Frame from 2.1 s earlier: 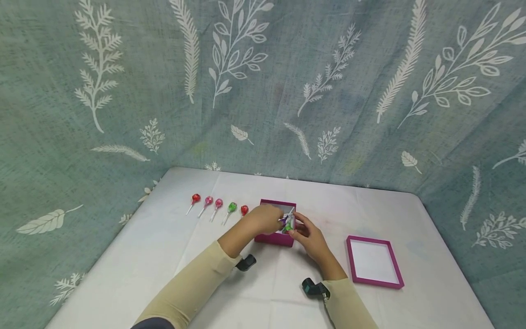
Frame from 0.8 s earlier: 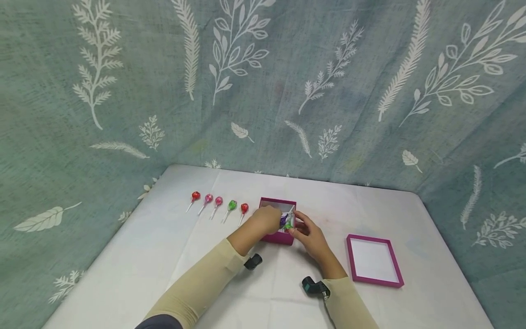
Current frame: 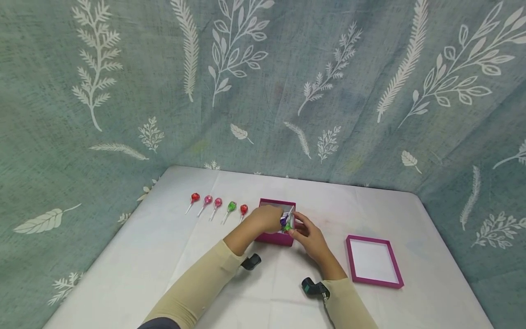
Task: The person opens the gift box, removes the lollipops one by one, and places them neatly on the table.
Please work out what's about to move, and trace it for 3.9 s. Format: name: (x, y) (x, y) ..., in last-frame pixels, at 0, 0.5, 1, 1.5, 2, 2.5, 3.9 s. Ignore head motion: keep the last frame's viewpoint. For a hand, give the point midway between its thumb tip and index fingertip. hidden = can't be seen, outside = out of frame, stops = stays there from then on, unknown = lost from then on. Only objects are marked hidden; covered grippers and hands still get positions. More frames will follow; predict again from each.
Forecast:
green lollipop: hidden hidden hidden (282, 203) (281, 195) (278, 192) (249, 210)
left hand: (272, 222) (274, 221) (272, 209) (276, 203) (273, 190) (273, 189) (244, 209)

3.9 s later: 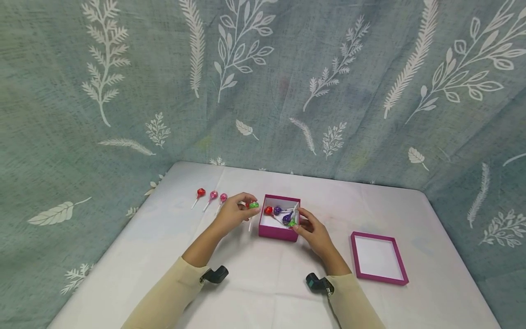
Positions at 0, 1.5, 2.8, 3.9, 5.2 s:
green lollipop: (254, 206) (240, 227) (239, 231) stops
left hand: (249, 205) (234, 226) (233, 232) (243, 214) (284, 220)

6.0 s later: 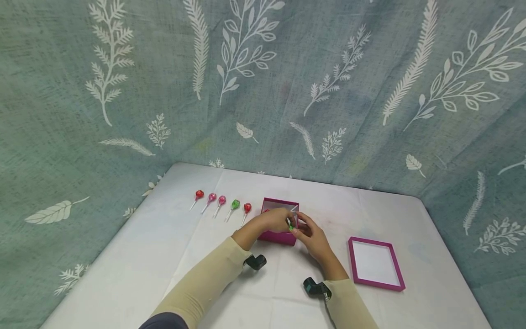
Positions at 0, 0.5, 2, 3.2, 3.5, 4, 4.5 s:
green lollipop: (291, 226) (291, 222) (278, 205) (245, 206) (236, 211) (232, 219) (227, 226)
left hand: (283, 229) (285, 225) (269, 203) (240, 204) (231, 209) (224, 218) (220, 226)

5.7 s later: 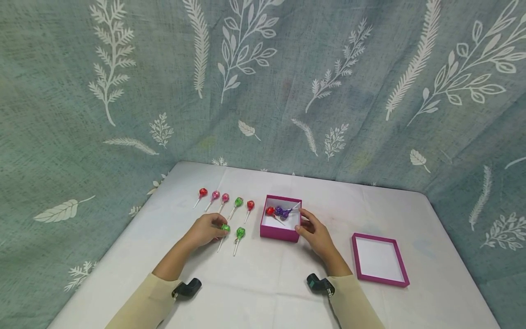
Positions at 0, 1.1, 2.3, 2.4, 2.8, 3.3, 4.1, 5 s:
purple lollipop: (284, 214) (284, 214) hidden hidden hidden hidden (283, 200) (271, 203)
left hand: (218, 228) (246, 206) (282, 211) (280, 212) (276, 215) (279, 212) (282, 200) (263, 203)

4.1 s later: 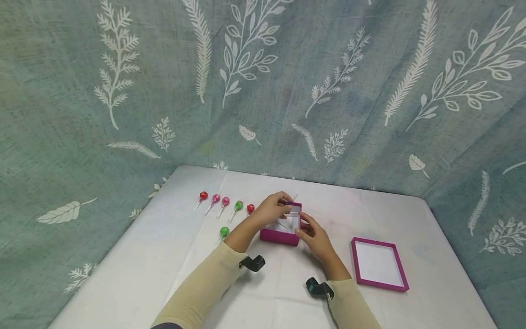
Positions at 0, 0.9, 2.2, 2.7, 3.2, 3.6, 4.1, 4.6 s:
purple lollipop: (283, 203) (271, 206) (217, 215) (212, 223) (212, 225) (212, 226) stops
left hand: (282, 204) (263, 206) (210, 213) (206, 222) (205, 224) (205, 225) (210, 209) (247, 207)

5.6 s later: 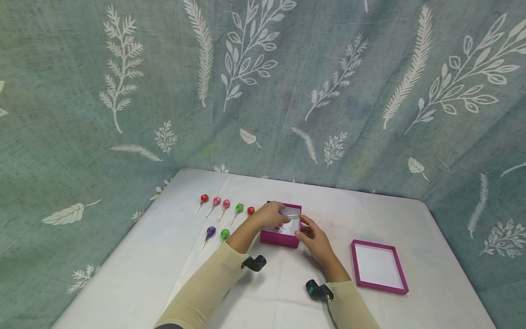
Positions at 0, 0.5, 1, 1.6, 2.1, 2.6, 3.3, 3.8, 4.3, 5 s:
purple lollipop: hidden hidden hidden hidden (288, 219) (285, 210) (272, 204) (255, 201) (228, 203) (208, 213)
left hand: (278, 213) (281, 219) (282, 220) (276, 224) (280, 220) (279, 210) (265, 203) (248, 200) (224, 201) (201, 212)

